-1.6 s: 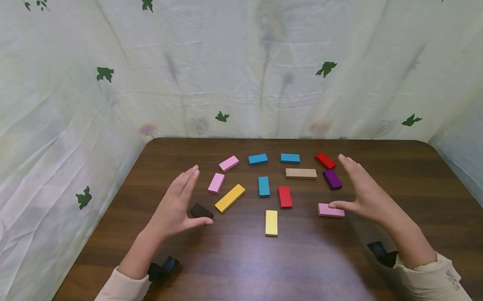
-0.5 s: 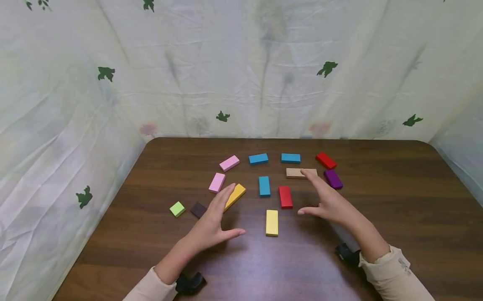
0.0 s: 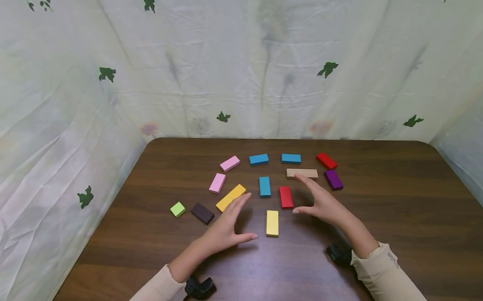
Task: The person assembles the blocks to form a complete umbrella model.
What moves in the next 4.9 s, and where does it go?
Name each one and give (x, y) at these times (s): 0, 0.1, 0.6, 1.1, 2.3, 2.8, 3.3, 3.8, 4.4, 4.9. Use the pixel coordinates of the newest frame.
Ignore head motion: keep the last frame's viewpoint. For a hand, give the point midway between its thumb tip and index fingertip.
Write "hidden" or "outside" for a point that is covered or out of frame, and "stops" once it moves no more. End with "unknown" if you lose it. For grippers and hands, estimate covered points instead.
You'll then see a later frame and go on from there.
red block: (286, 197) (286, 197) (286, 197) (286, 197) (280, 200) (278, 201) stops
left hand: (248, 214) (250, 216) (257, 218) (260, 220) (265, 224) stops
right hand: (286, 192) (286, 193) (282, 195) (281, 195) (275, 199) (273, 201) (272, 201) (269, 205) stops

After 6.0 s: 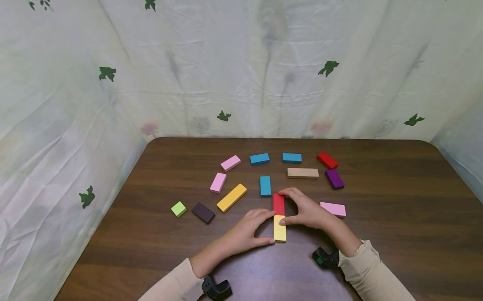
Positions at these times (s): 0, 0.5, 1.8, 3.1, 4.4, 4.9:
left hand: (269, 226) (269, 226) (269, 226) (253, 198) (258, 185) (259, 181)

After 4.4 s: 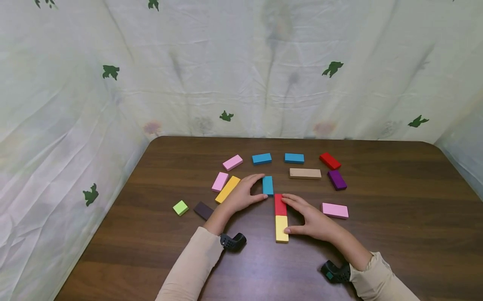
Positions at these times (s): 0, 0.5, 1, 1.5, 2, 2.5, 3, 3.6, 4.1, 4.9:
teal blue block: (268, 186) (270, 182) (274, 182) (277, 183) stops
left hand: (259, 185) (261, 181) (264, 181) (267, 183) (270, 185) (270, 185) (270, 185) (270, 185) (270, 185) (267, 177)

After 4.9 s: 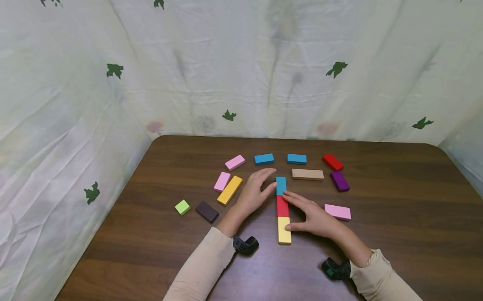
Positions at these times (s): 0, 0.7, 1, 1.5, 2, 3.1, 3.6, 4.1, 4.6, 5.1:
long orange-yellow block: (230, 190) (230, 190) (230, 190) (230, 190) (233, 188) (235, 191) (239, 189) (244, 184) (255, 176) (261, 173)
left hand: (269, 177) (257, 179) (249, 181) (237, 183) (232, 184) (230, 189) (231, 189) (236, 183) (245, 175) (253, 171)

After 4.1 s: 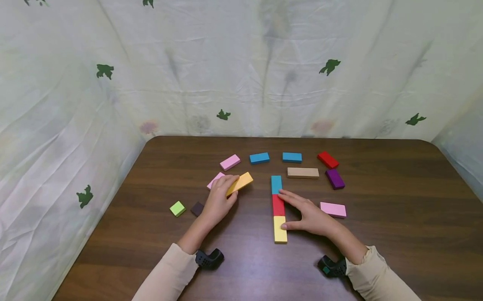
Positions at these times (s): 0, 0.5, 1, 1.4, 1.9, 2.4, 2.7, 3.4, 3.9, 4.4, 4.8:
long orange-yellow block: (239, 184) (250, 176) (256, 172) (260, 171) (263, 172) (264, 172) (264, 173) (267, 173) (263, 172) stops
left hand: (231, 183) (241, 175) (248, 171) (252, 170) (254, 171) (255, 171) (255, 171) (261, 174) (262, 178) (264, 184) unknown

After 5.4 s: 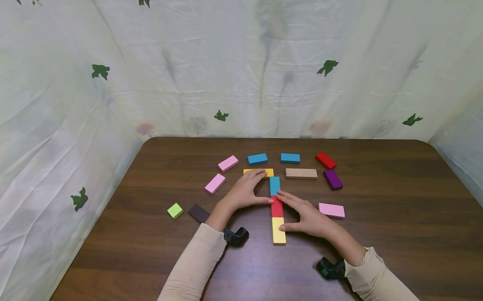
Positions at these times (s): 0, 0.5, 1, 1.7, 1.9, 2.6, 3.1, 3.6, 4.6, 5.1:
long tan wooden block: (301, 173) (301, 173) (301, 173) (301, 173) (301, 173) (301, 173) (301, 173) (301, 173) (292, 170) (290, 172)
right hand: (270, 210) (270, 207) (275, 196) (282, 171) (286, 167) (293, 171) (296, 173) (297, 173) (289, 171) (286, 172)

